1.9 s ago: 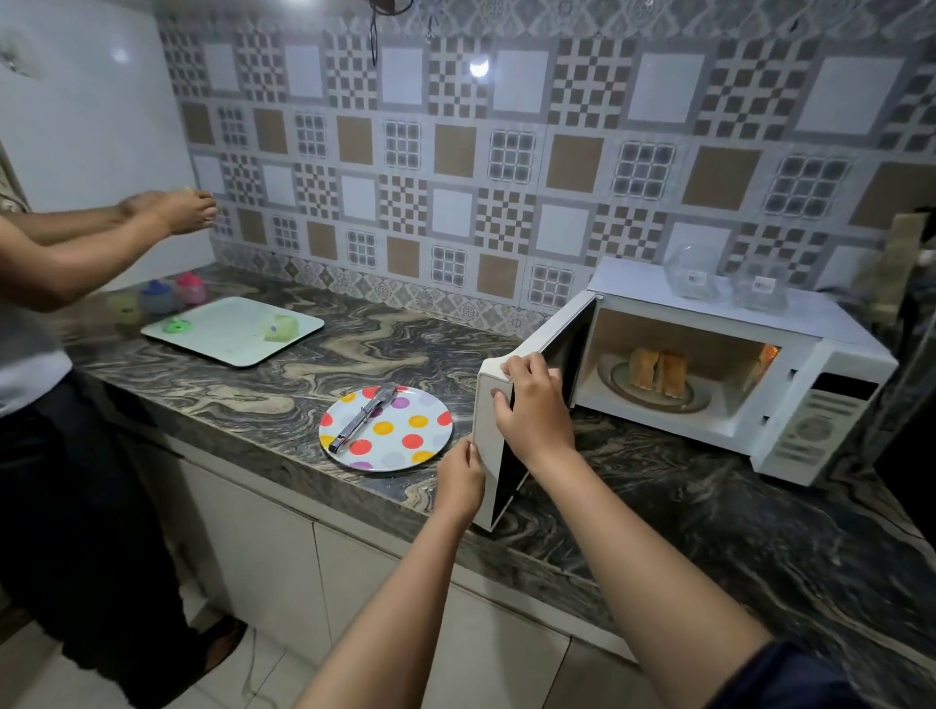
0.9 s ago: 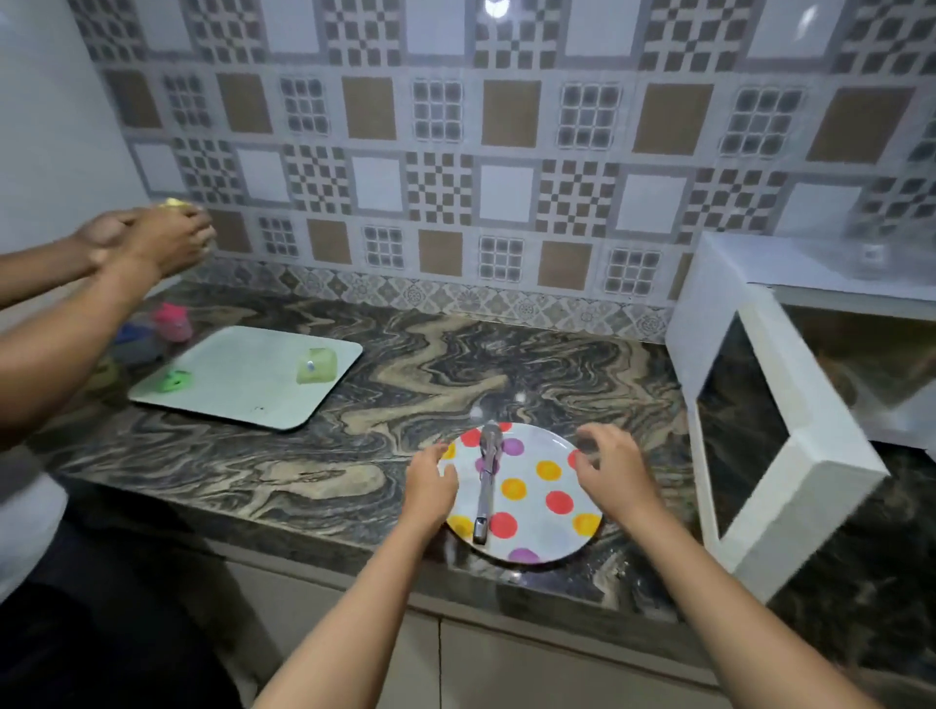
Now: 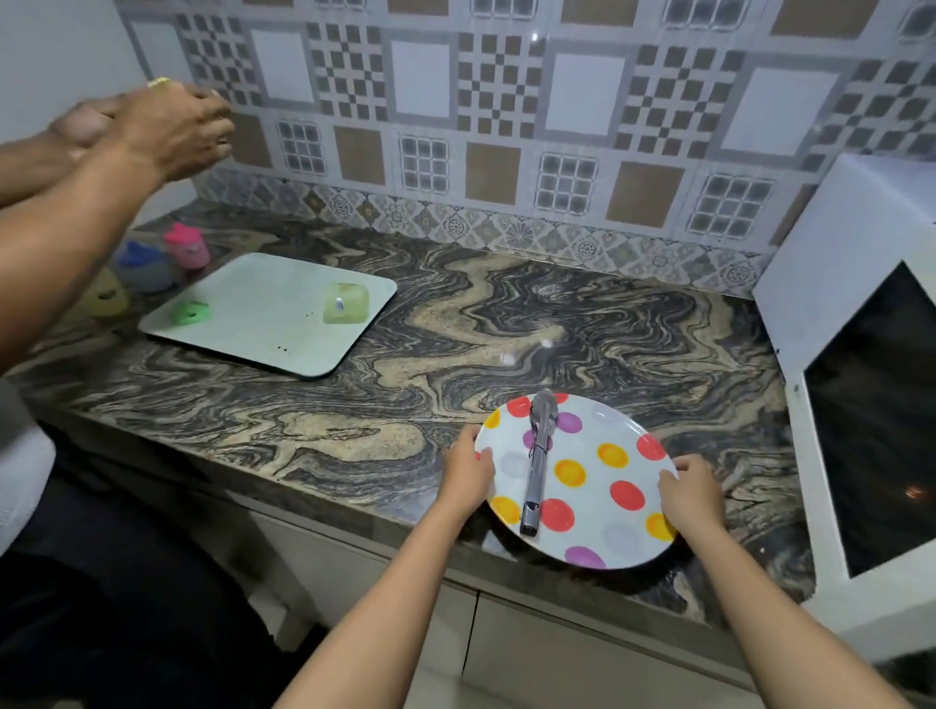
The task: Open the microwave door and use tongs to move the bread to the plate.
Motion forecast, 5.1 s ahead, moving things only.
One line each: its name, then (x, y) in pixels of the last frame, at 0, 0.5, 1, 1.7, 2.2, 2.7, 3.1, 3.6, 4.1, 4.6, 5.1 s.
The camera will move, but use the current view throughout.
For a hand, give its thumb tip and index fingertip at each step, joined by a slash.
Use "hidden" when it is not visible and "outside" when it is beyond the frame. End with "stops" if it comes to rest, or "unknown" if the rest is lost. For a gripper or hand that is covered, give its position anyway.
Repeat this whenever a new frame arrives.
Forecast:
polka-dot plate: (576, 479) (575, 538) outside outside outside outside outside outside stops
metal tongs: (537, 462) (537, 462) (537, 462) (537, 462) (537, 462) (537, 462) (537, 462) (537, 462) (865, 477) (896, 448) (909, 429)
left hand: (484, 447)/(489, 431) (470, 494)/(465, 459) outside outside outside outside outside/(926, 491) outside/(916, 490) outside outside outside
right hand: (668, 475)/(668, 474) (692, 536)/(688, 509) outside outside outside outside outside outside outside outside outside

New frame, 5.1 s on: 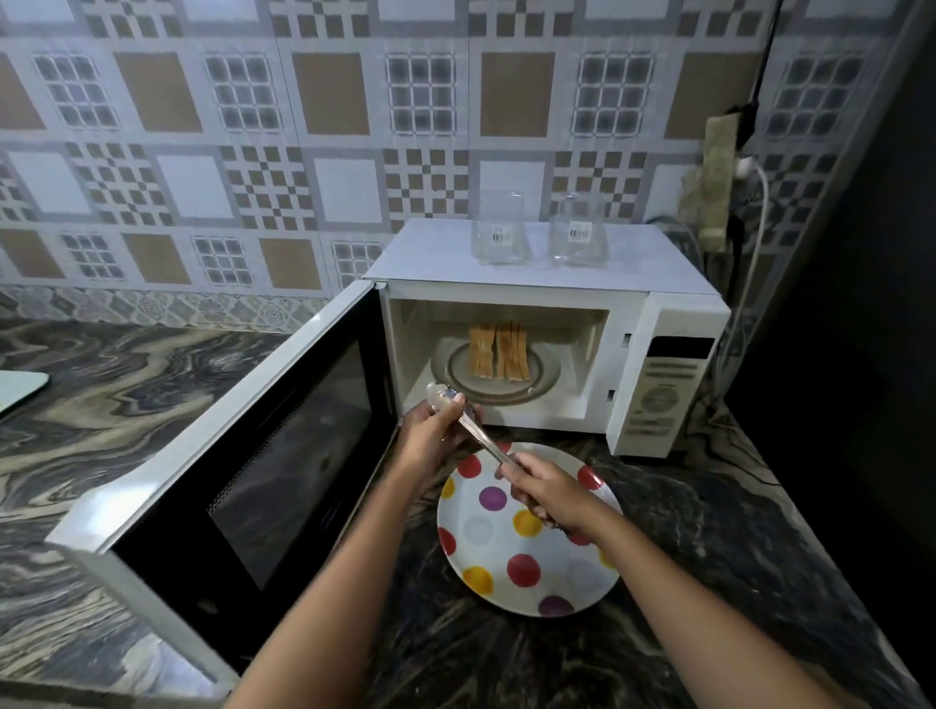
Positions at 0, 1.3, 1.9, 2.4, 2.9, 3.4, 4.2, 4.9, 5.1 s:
metal tongs: (486, 440) (472, 364) (480, 379) (551, 479) (586, 542) (581, 454) (504, 351) (500, 357) (507, 367)
stack of bread slices: (483, 352) (481, 344) (483, 352) (553, 449) (593, 510) stops
left hand: (461, 398)/(473, 408) (432, 501)/(427, 484) (426, 487)/(418, 455) (420, 525)/(406, 492) (422, 542)/(408, 507) (423, 523)/(409, 493) (428, 478)/(422, 467) (426, 473)/(422, 456) (425, 479)/(422, 465)
right hand: (501, 465)/(500, 481) (467, 372)/(477, 375) (480, 384)/(492, 392) (555, 504)/(583, 495) (588, 570)/(630, 570) (574, 487)/(618, 477) (515, 370)/(522, 377) (522, 372)/(529, 374) (515, 386)/(527, 385)

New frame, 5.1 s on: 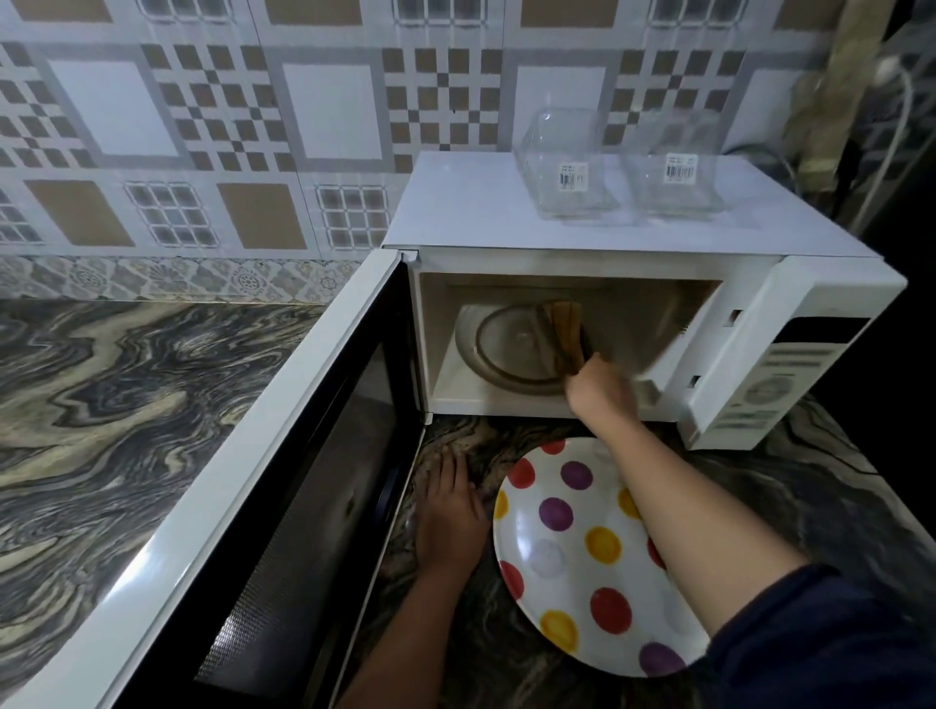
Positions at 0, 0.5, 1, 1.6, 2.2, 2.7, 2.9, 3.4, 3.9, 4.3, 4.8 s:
metal tongs: (565, 351) (585, 491) (664, 592) (705, 607) (654, 618) (614, 651) (611, 632) (608, 609) (578, 542) (605, 562) (556, 536)
stack of bread slices: (565, 332) (580, 454) (655, 550) (672, 559) stops
left hand: (470, 493)/(459, 470) (480, 604)/(459, 539) (493, 649)/(466, 591) (496, 655)/(468, 594) (495, 655)/(470, 595) (553, 561)/(571, 566) (545, 549)/(556, 559) (551, 527)/(554, 534) (518, 484)/(521, 493) (559, 481)/(564, 491) (487, 557)/(473, 522)
right hand: (575, 374)/(586, 370) (592, 510)/(619, 496) (665, 622)/(696, 599) (688, 632)/(751, 574) (661, 647)/(666, 638) (623, 671)/(612, 648) (658, 674)/(648, 629) (668, 661)/(646, 628) (638, 584)/(634, 562) (587, 562)/(586, 562) (578, 562)/(575, 554)

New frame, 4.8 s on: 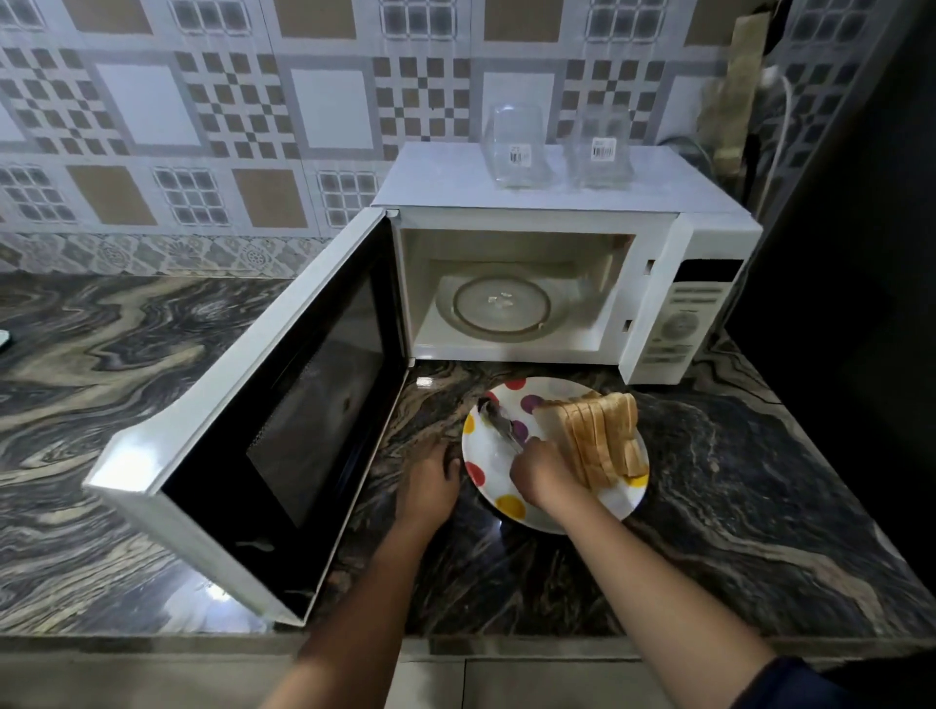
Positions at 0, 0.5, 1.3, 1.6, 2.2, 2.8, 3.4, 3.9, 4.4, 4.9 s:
polka-dot plate: (554, 455) (554, 455) (554, 455) (554, 455) (549, 470) (553, 517) outside outside (12, 684) (144, 514)
metal tongs: (507, 436) (513, 427) (74, 472) stops
left hand: (455, 460)/(446, 438) (456, 462)/(442, 435) (451, 443)/(450, 439) (465, 446)/(469, 448) (464, 464)/(457, 461) (459, 511)/(441, 490) outside outside outside outside
right hand: (525, 457)/(526, 457) (518, 440)/(519, 443) (624, 350)/(621, 360) (651, 426)/(644, 422) (636, 434)/(627, 430) (646, 475)/(630, 454) outside/(517, 684) outside (84, 571)/(89, 564) (183, 461)/(178, 455)

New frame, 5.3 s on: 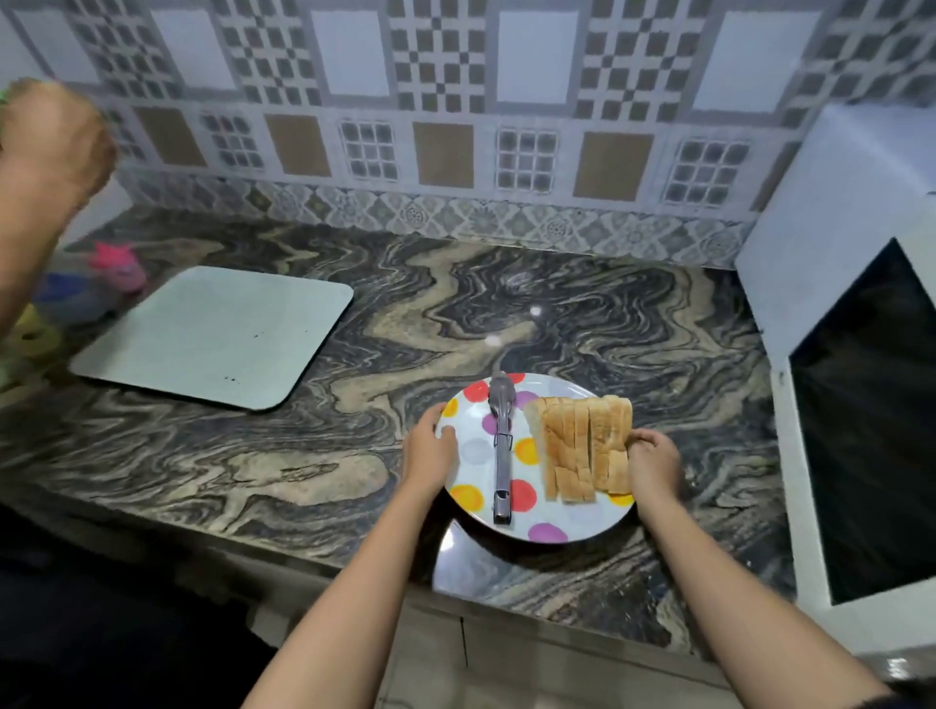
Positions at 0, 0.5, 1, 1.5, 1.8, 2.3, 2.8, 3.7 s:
white microwave door: (870, 424) (870, 424) (870, 424) (870, 424) (901, 446) outside outside outside
polka-dot plate: (537, 458) (552, 459) (553, 456) (542, 442) (530, 424) stops
left hand: (447, 429)/(454, 408) (450, 429)/(466, 401) (450, 458)/(462, 417) (485, 503)/(481, 454) (740, 429)/(742, 376) outside outside outside
right hand: (636, 444)/(626, 438) (650, 445)/(637, 438) (654, 458)/(646, 451) (702, 540)/(688, 498) outside outside outside outside

